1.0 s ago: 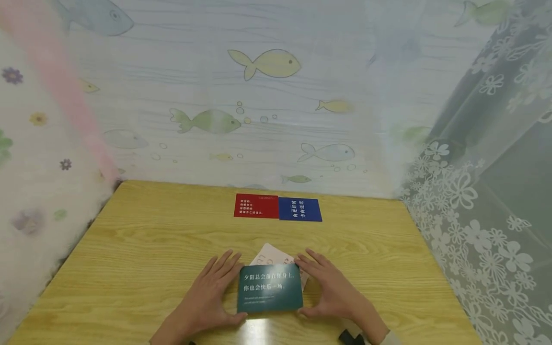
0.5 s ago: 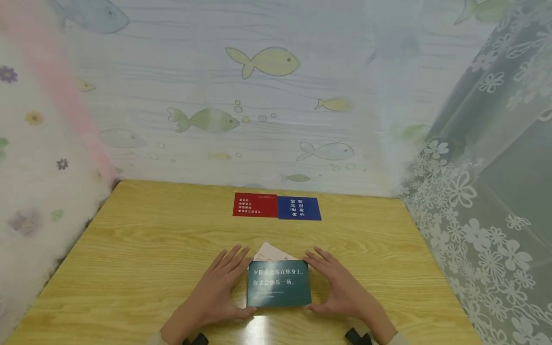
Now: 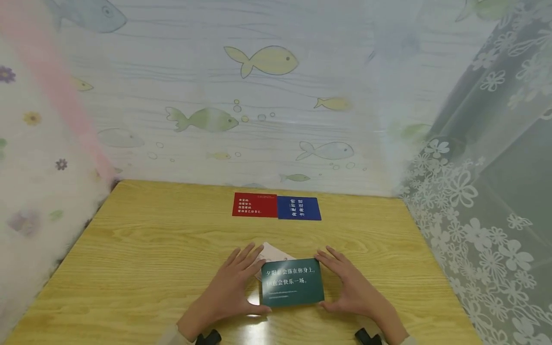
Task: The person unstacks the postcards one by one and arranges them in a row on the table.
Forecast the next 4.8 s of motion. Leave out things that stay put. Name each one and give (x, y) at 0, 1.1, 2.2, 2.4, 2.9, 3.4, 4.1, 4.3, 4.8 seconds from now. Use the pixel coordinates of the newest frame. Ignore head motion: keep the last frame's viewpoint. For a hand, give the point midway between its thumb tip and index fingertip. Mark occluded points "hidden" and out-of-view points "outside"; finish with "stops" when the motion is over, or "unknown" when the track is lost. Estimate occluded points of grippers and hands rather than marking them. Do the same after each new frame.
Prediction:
dark green postcard: (292, 283) (322, 265) (331, 253) (334, 249) (341, 232) (342, 220) (342, 213) stops
left hand: (266, 284) (297, 263) unknown
right hand: (314, 279) (342, 266) (350, 255) (352, 250) (357, 236) (355, 222) (357, 215) stops

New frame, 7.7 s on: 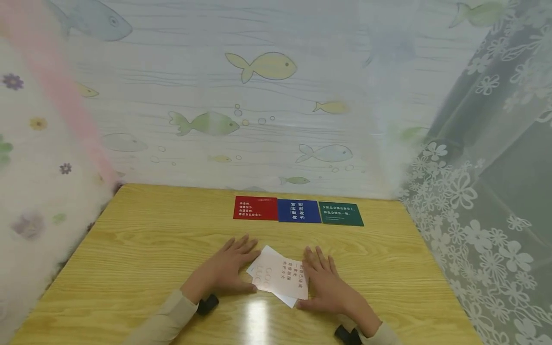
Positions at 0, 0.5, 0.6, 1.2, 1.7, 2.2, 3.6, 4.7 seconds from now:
pale pink postcard: (280, 275) (282, 279) (281, 279) (279, 279) (280, 279) (281, 278) (273, 276) (237, 244)
left hand: (257, 268) (254, 278) (254, 279) (256, 277) (256, 277) (255, 278) (247, 273) (212, 247)
right hand: (296, 279) (301, 279) (301, 280) (298, 284) (299, 282) (300, 284) (293, 277) (257, 244)

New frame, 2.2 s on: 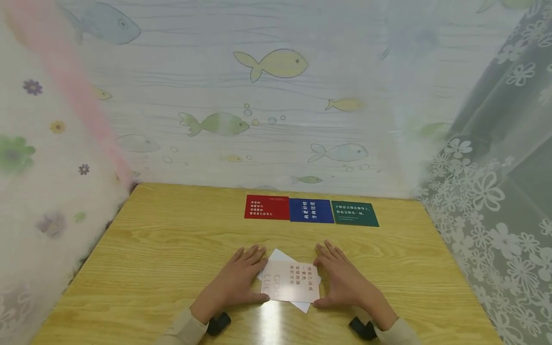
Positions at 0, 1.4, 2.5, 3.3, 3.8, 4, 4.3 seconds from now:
pale pink postcard: (291, 281) (282, 277) (247, 245) (237, 225) (226, 209) (223, 206) (222, 204)
left hand: (266, 278) (257, 273) (223, 247) (215, 226) (205, 209) (204, 206) (203, 205)
right hand: (311, 285) (304, 279) (268, 244) (256, 225) (243, 209) (240, 207) (239, 206)

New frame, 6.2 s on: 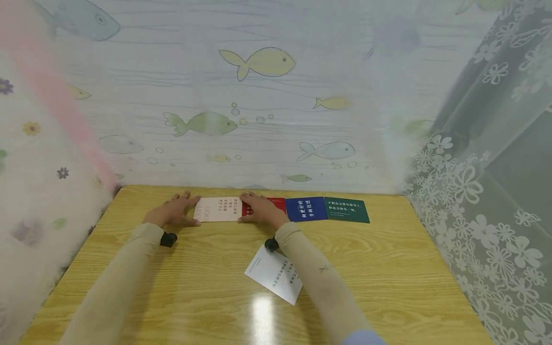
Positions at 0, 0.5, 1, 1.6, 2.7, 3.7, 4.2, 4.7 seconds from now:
left hand: (199, 210) (201, 210) (202, 210) (205, 209) (261, 269) (254, 276) stops
right hand: (236, 208) (239, 209) (240, 209) (245, 209) (289, 280) (299, 282) stops

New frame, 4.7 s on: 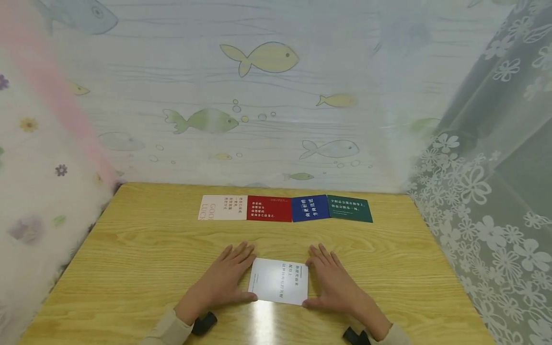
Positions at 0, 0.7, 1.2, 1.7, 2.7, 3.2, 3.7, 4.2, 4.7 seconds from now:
white postcard: (279, 281) (277, 284) (275, 280) (272, 274) (257, 265) (245, 258) (231, 252) (223, 250) (215, 249)
left hand: (255, 275) (254, 280) (252, 279) (247, 272) (230, 266) (219, 259) (206, 252) (198, 250) (190, 250)
right hand: (302, 284) (298, 287) (297, 283) (297, 278) (283, 267) (272, 260) (257, 253) (248, 253) (239, 250)

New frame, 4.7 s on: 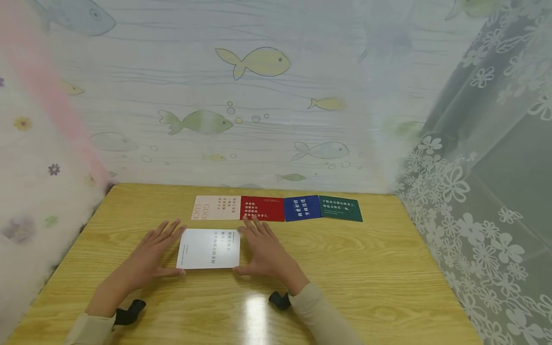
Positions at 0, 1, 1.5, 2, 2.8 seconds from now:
white postcard: (209, 248) (191, 232) (187, 226) (185, 219) (177, 211)
left hand: (184, 249) (169, 233) (165, 226) (163, 220) (156, 213)
right hand: (233, 249) (216, 232) (210, 226) (206, 217) (197, 211)

